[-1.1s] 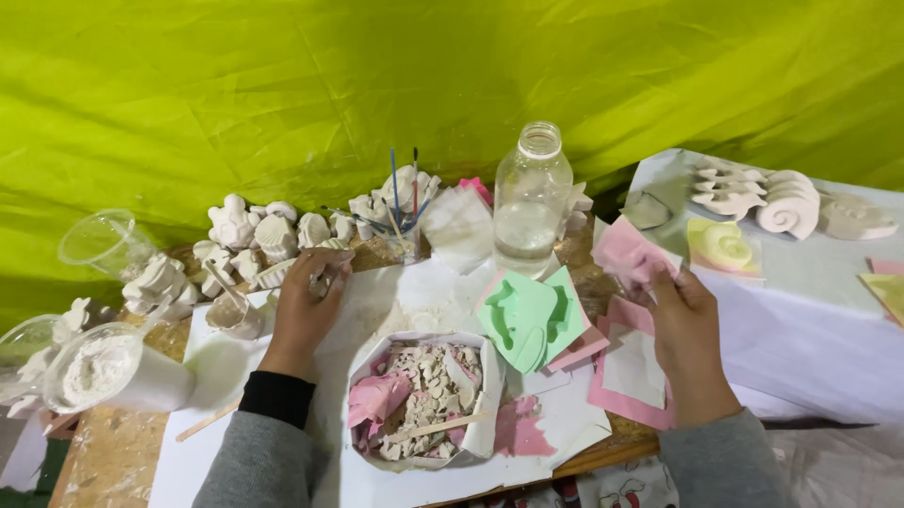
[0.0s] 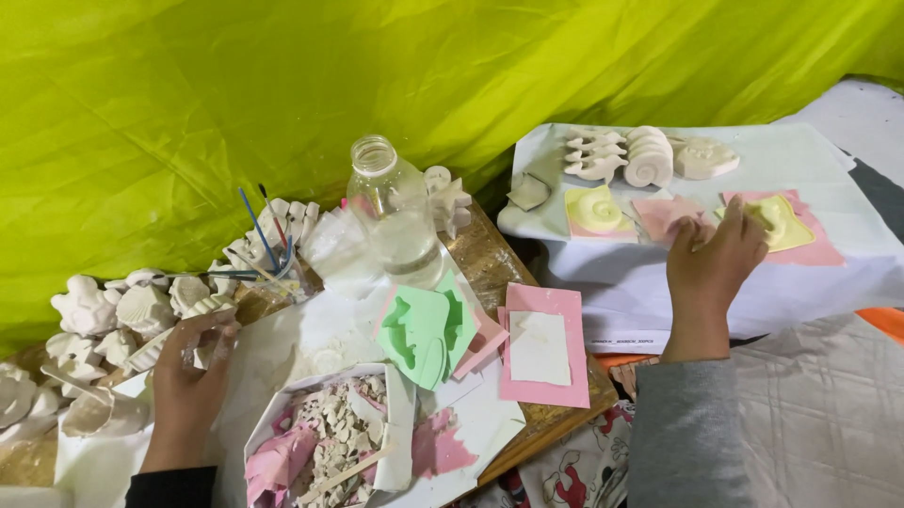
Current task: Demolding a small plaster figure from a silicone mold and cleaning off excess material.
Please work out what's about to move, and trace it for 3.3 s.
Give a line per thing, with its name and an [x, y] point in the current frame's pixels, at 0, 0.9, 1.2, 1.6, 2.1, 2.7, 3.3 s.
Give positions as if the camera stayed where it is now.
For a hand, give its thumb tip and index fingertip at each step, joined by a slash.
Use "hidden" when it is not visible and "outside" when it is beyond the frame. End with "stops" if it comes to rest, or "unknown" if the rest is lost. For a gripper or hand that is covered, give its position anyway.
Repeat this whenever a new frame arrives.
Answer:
yellow silicone shell mold with white paper backing: [597, 213] [597, 213] [587, 214] [572, 231] [374, 396] [349, 414] [335, 422]
left hand: [231, 329]/[231, 321] [237, 333]/[241, 332] [242, 336]/[246, 335] [260, 358]/[269, 344] [296, 390]/[299, 406] [278, 392]/[279, 413] [269, 395]/[271, 407]
right hand: [693, 223]/[738, 197] [570, 249]/[573, 228] [583, 233]/[584, 232] [621, 237]/[629, 245] [428, 351]/[433, 343] [414, 402]/[422, 396] [413, 419]/[409, 419]

